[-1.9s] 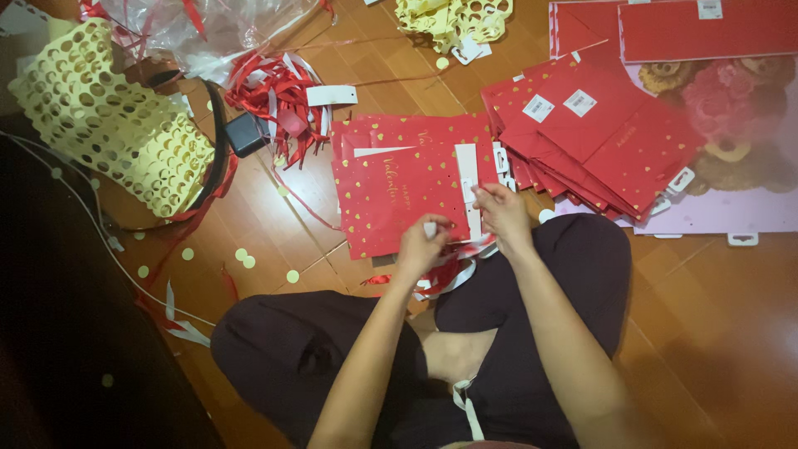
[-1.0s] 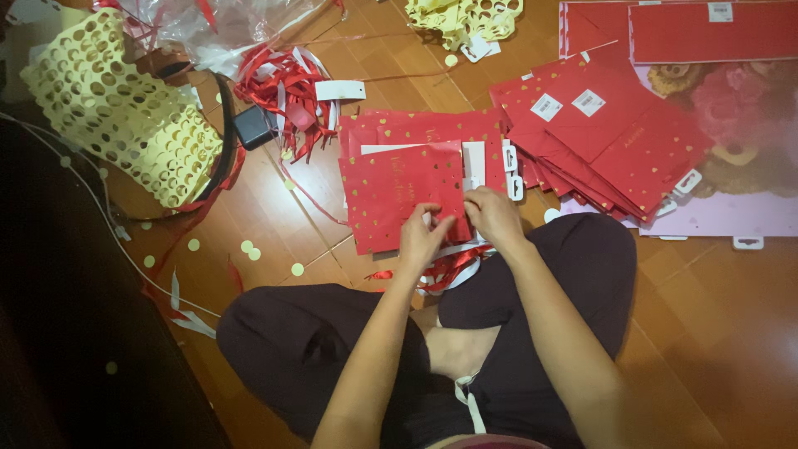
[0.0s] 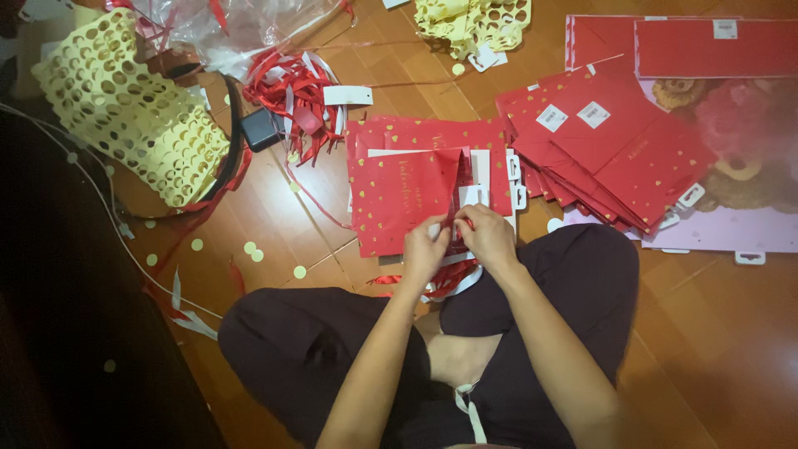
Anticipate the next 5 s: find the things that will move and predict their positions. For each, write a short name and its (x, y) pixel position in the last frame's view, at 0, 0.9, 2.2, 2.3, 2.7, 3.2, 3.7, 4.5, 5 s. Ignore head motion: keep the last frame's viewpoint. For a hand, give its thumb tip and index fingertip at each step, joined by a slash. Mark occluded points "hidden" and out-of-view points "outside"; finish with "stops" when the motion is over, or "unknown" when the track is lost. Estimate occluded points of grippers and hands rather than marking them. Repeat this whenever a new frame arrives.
small red gift bag with gold hearts: (409, 203) (400, 204) (403, 217) (401, 218) (401, 220) (407, 216) (399, 219) stops
red ribbon handle: (456, 232) (450, 224) hidden hidden (438, 225) (444, 228) (443, 232) (421, 227) (419, 221)
red and white heart gift tag: (434, 231) (427, 224) (399, 218) (405, 219) (412, 221) (440, 208) (447, 228) (458, 262) (454, 264)
left hand: (447, 228)/(446, 215) (447, 221)/(443, 215) (362, 200)/(382, 185) (362, 200)/(386, 186) (366, 202)/(401, 193) (435, 215)/(440, 207) (442, 220)/(438, 219) (388, 191)/(397, 190) (376, 194)/(385, 194)
right hand: (457, 221)/(459, 217) (459, 221)/(460, 215) (442, 232)/(440, 219) (441, 235)/(439, 218) (442, 234)/(439, 228) (459, 216)/(460, 210) (452, 226)/(449, 216) (455, 229)/(454, 210) (451, 219)/(447, 213)

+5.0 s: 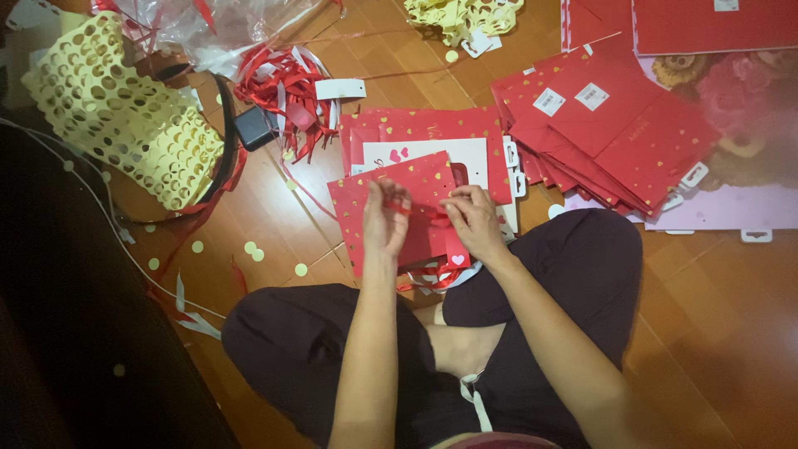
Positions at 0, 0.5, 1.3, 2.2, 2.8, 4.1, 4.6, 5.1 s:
small red gift bag with gold hearts: (397, 213) (395, 215) (397, 220) (393, 221) (388, 222) (401, 229) stops
red ribbon handle: (418, 212) (410, 210) (421, 229) (442, 229) (441, 226) (434, 219) (478, 186) (490, 183)
red and white heart gift tag: (456, 251) (456, 251) (456, 251) (452, 261) (449, 262) (446, 267) (436, 257) hidden
left hand: (373, 186)/(383, 186) (369, 188)/(381, 184) (390, 186)/(393, 186) (435, 202)/(440, 208) (429, 198)/(428, 203) (397, 189)/(408, 210) (415, 194)/(438, 209) (459, 223)/(440, 225)
right hand: (449, 208)/(445, 203) (442, 216)/(436, 208) (443, 223)/(451, 227) (461, 200)/(459, 192) (450, 210)/(448, 193) (458, 206)/(455, 201) (507, 171)/(501, 170) (522, 164)/(515, 164)

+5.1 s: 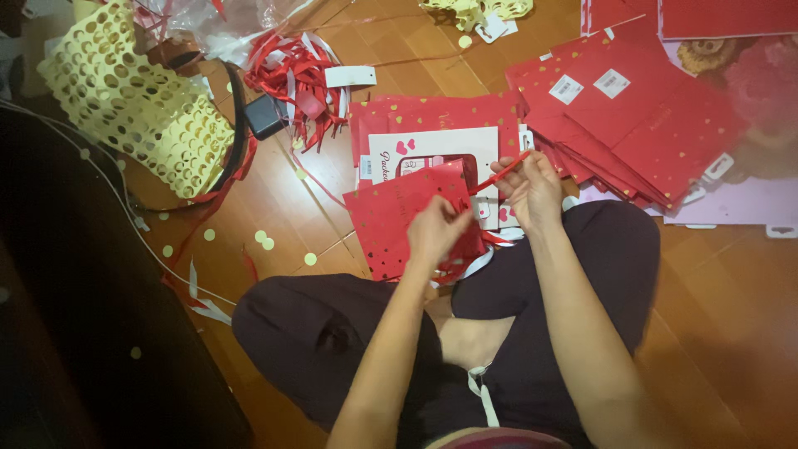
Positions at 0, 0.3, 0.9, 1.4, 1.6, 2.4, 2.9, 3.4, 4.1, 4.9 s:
small red gift bag with gold hearts: (411, 222) (410, 223) (409, 223) (405, 225) (402, 223) (436, 217) (445, 224) (443, 222) (425, 155) (398, 175)
red ribbon handle: (499, 175) (494, 166) (476, 166) (468, 236) (471, 256) hidden hidden hidden hidden hidden
left hand: (466, 215)/(448, 217) (468, 223)/(450, 214) (471, 216)/(445, 213) (459, 218)/(443, 215) (445, 213)/(432, 214) (462, 233)/(444, 231) (436, 233)/(419, 224) (437, 221)/(424, 213) (443, 184)/(447, 170) (447, 209)/(439, 185)
right hand: (532, 155)/(524, 155) (509, 167)/(514, 158) (469, 192)/(476, 167) (462, 201)/(449, 210) (454, 223)/(448, 233) (462, 238)/(453, 223) (488, 252)/(472, 213) (471, 228)/(460, 207) (460, 221)/(459, 216) (476, 236)/(464, 234)

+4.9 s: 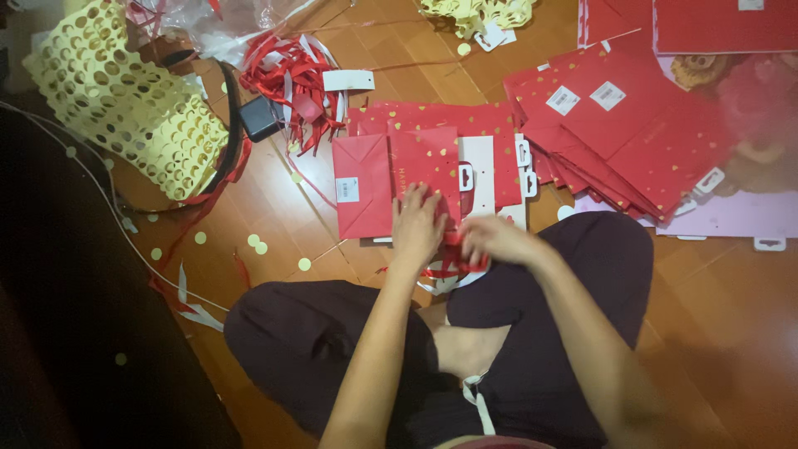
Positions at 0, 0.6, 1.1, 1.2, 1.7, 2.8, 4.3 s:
small red gift bag with gold hearts: (397, 182) (397, 182) (401, 184) (400, 185) (400, 185) (405, 187) (415, 184)
red ribbon handle: (466, 249) (494, 183) (494, 188) (501, 189) (454, 214) (448, 222) (424, 201)
left hand: (446, 217)/(438, 192) (463, 221)/(438, 185) (456, 220)/(434, 191) (452, 217)/(432, 193) (424, 208)/(427, 195) (435, 210)/(435, 202) (361, 183)/(366, 176)
right hand: (474, 244)/(462, 242) (501, 178)/(500, 167) (481, 161)/(486, 160) (485, 159)/(490, 159) (451, 205)/(453, 199) (450, 211)/(455, 206) (455, 215)/(452, 201)

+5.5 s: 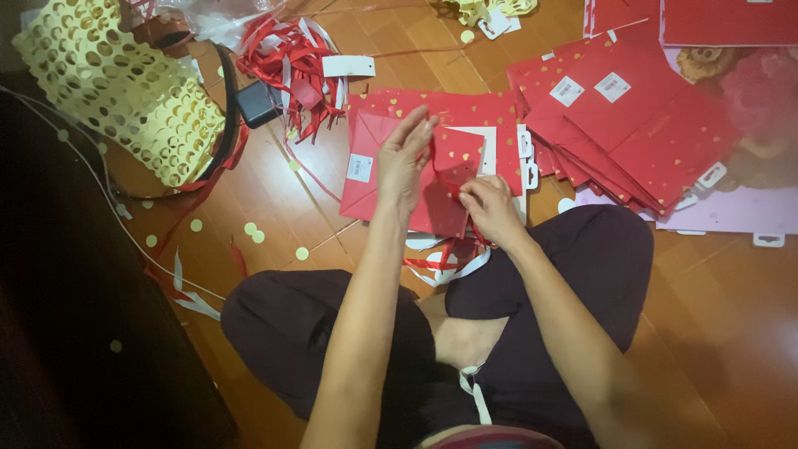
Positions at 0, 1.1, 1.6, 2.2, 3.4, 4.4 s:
small red gift bag with gold hearts: (411, 175) (415, 197) (417, 197) (419, 197) (411, 201) (411, 198)
red ribbon handle: (439, 172) (448, 195) (455, 185) (429, 202) (456, 182) (468, 175)
left hand: (428, 127)/(426, 109) (457, 148)/(445, 148) (444, 159)/(433, 166) (421, 147)/(412, 158) (459, 193)/(455, 194) (408, 164)/(436, 180)
right hand: (464, 198)/(465, 193) (450, 223)/(452, 214) (475, 191)/(476, 187) (444, 226)/(450, 225) (479, 195)/(472, 188) (505, 156)/(503, 156)

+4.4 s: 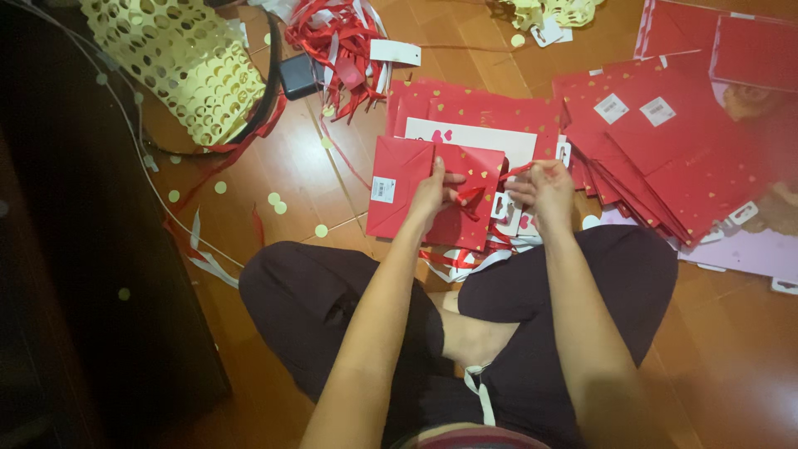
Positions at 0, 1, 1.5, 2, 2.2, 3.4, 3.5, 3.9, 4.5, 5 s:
small red gift bag with gold hearts: (435, 193) (432, 190) (433, 191) (444, 178) (441, 180) (465, 167) (457, 174) (521, 137) (665, 154) (665, 154)
white Packed with Love gift bag: (466, 173) (466, 173) (466, 173) (466, 173) (466, 173) (466, 173) (466, 173) (466, 173) (460, 178) (441, 175)
red ribbon handle: (496, 178) (521, 159) (531, 158) (517, 156) (507, 172) hidden hidden hidden hidden hidden
left hand: (438, 159)/(462, 179) (479, 200)/(476, 191) (495, 209)/(475, 183) (481, 218)/(470, 176) (468, 205)/(460, 170) (484, 228)/(477, 180) (484, 229)/(477, 182) (471, 214)/(463, 171) (500, 234)/(510, 187) (465, 221)/(479, 183)
right hand: (536, 164)/(534, 165) (520, 171)/(527, 162) (498, 183)/(498, 187) (497, 180)/(491, 163) (495, 189)/(473, 182) (472, 226)/(504, 162) (475, 220)/(503, 164) (576, 188)/(599, 150) (563, 185)/(583, 161) (497, 196)/(505, 173)

